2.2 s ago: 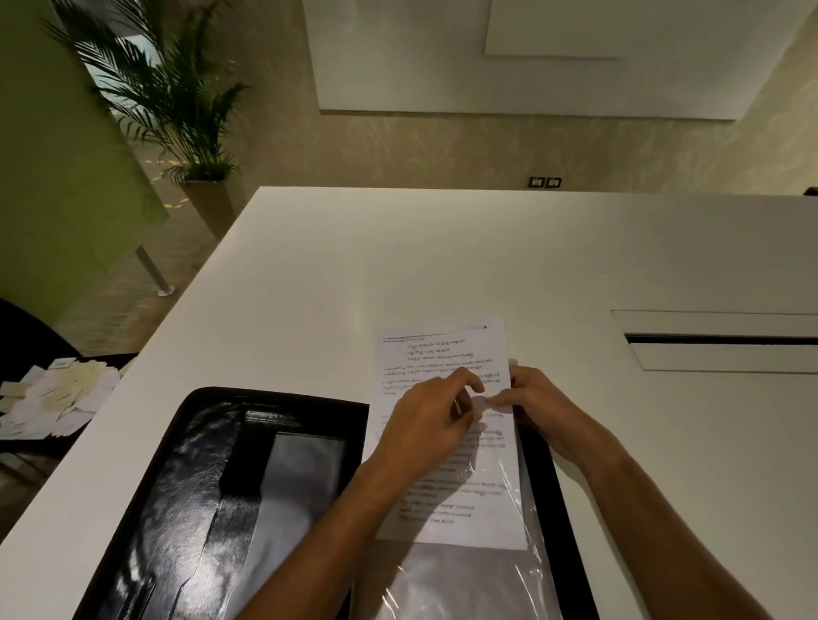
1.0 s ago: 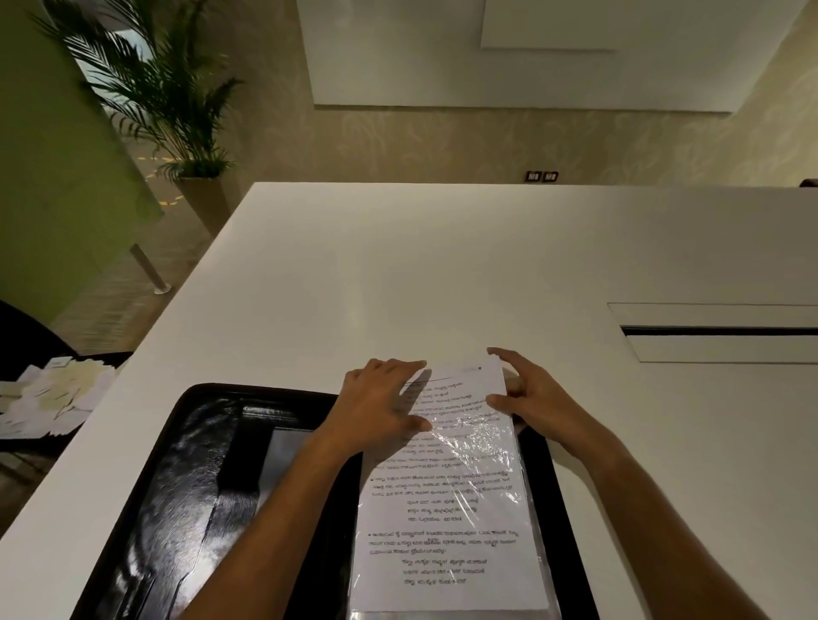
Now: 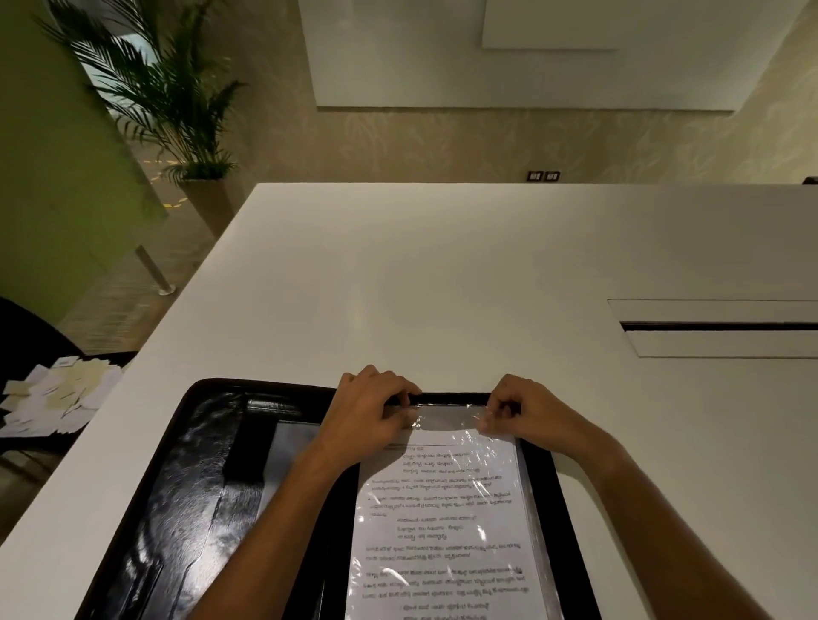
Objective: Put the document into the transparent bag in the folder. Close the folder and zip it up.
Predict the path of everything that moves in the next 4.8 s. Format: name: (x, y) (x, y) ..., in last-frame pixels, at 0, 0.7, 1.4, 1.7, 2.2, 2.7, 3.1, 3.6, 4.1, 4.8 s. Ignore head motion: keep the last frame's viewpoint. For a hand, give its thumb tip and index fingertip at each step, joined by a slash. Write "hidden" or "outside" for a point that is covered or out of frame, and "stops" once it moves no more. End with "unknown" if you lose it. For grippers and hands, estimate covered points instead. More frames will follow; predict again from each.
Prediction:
white printed document: (446, 543) (453, 592) outside outside outside outside outside outside outside hidden
black zip folder with blue stripe: (343, 519) (343, 519) (343, 519) (343, 519) (343, 519) (355, 501) (370, 504) (454, 479) (499, 488) (488, 523)
left hand: (417, 410)/(418, 392) (424, 484)/(412, 467) outside outside outside outside outside outside outside outside
right hand: (479, 430)/(494, 418) (481, 471)/(485, 462) (472, 615)/(470, 570) outside outside outside outside outside outside outside

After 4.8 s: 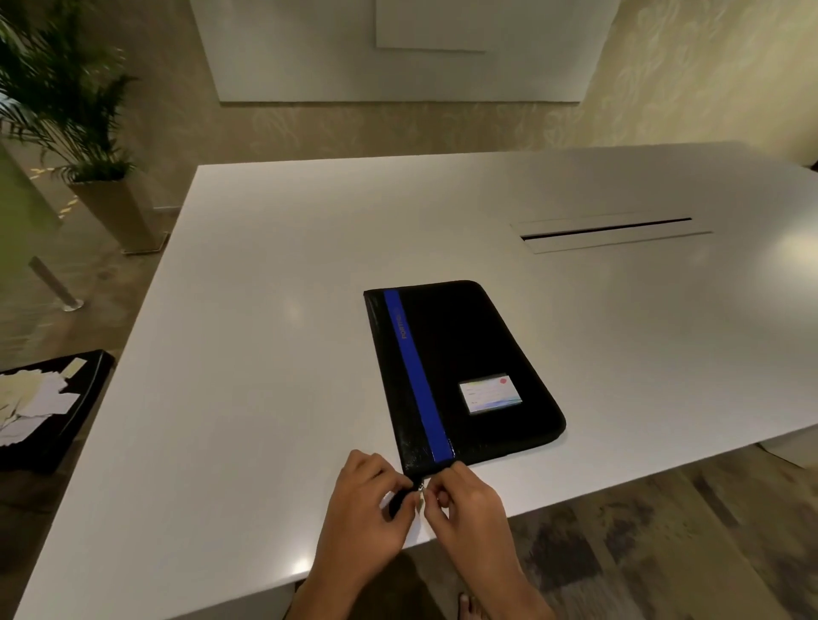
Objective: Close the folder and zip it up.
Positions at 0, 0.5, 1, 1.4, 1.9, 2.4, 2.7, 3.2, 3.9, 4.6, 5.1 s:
black zip folder with blue stripe: (458, 371) (456, 368) (457, 370) (458, 371) (446, 373) (446, 374) (441, 375) (439, 377) (436, 385) (426, 385) (423, 391)
left hand: (421, 495)/(411, 494) (404, 493)/(396, 497) (389, 492)/(383, 494) (405, 494)/(390, 490) (360, 473)/(345, 478) (482, 473)/(474, 440) (475, 462)/(466, 441) (527, 455)/(533, 422) (521, 471)/(512, 452) (521, 428)/(499, 401) (522, 429)/(500, 401)
right hand: (420, 500)/(429, 499) (418, 506)/(429, 499) (430, 501)/(440, 489) (434, 502)/(444, 492) (488, 494)/(496, 485) (489, 492)/(500, 487) (527, 488)/(537, 481) (547, 467)/(557, 463) (521, 438)/(530, 435) (522, 419)/(529, 418) (520, 385)/(529, 384)

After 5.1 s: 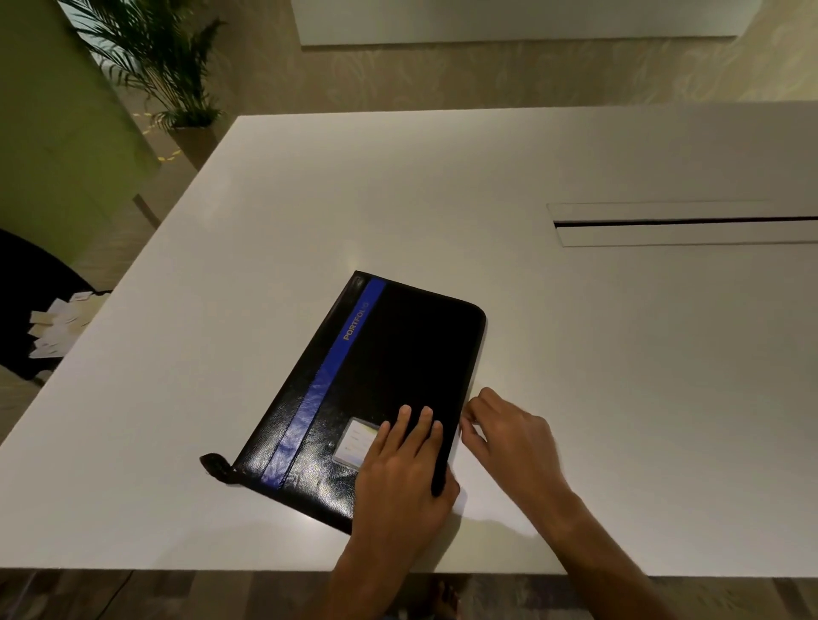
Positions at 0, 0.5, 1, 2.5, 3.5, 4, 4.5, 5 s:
black zip folder with blue stripe: (369, 394) (372, 394) (387, 402) (396, 392) (397, 384) (397, 382) stops
left hand: (444, 472)/(433, 430) (443, 463)/(435, 437) (457, 484)/(439, 467) (498, 398)/(472, 341) (495, 386)/(470, 335) (494, 392)/(472, 338) (493, 387)/(468, 338) (445, 324)/(401, 292)
right hand: (465, 416)/(476, 417) (472, 433)/(482, 432) (514, 389)/(521, 398) (508, 312)/(512, 318) (507, 299)/(512, 309) (482, 287)/(487, 298) (476, 285)/(481, 294) (492, 291)/(499, 300)

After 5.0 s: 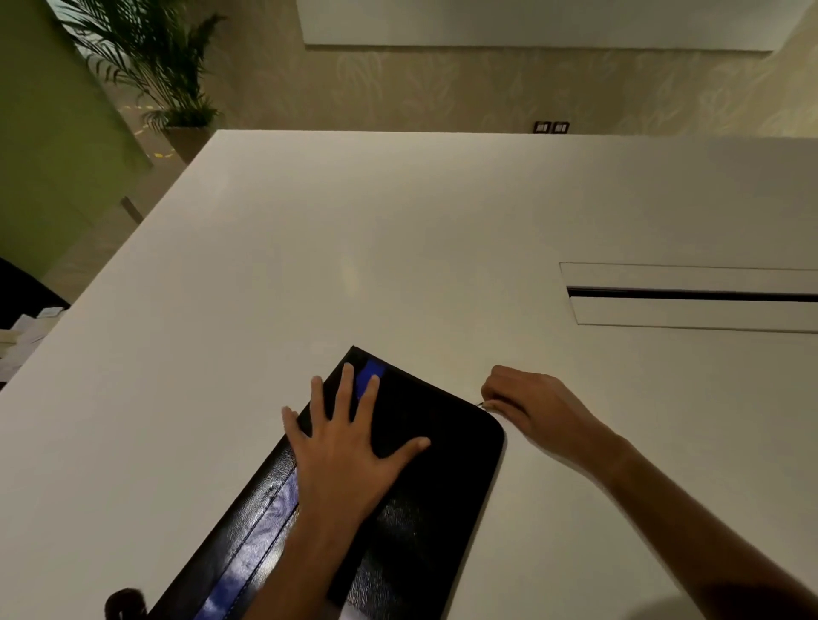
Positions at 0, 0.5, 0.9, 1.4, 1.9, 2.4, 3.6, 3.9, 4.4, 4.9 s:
black zip folder with blue stripe: (353, 514) (355, 514) (357, 511) (360, 501) (360, 501) (356, 503) (349, 510) (342, 519) (333, 480) (213, 435)
left hand: (423, 439)/(374, 383) (426, 440)/(377, 382) (427, 441)/(378, 382) (425, 440)/(377, 382) (424, 439)/(376, 381) (426, 435)/(377, 381) (321, 457)/(284, 426) (305, 468)/(270, 452) (245, 443)/(230, 432) (117, 405)/(106, 401)
right hand: (487, 394)/(495, 406) (467, 382)/(474, 391) (439, 368)/(445, 375) (407, 355)/(414, 359) (383, 344)/(389, 347) (378, 342)/(386, 346) (428, 521)/(479, 531) (414, 538)/(446, 573) (430, 485)/(449, 518) (304, 393)/(316, 416)

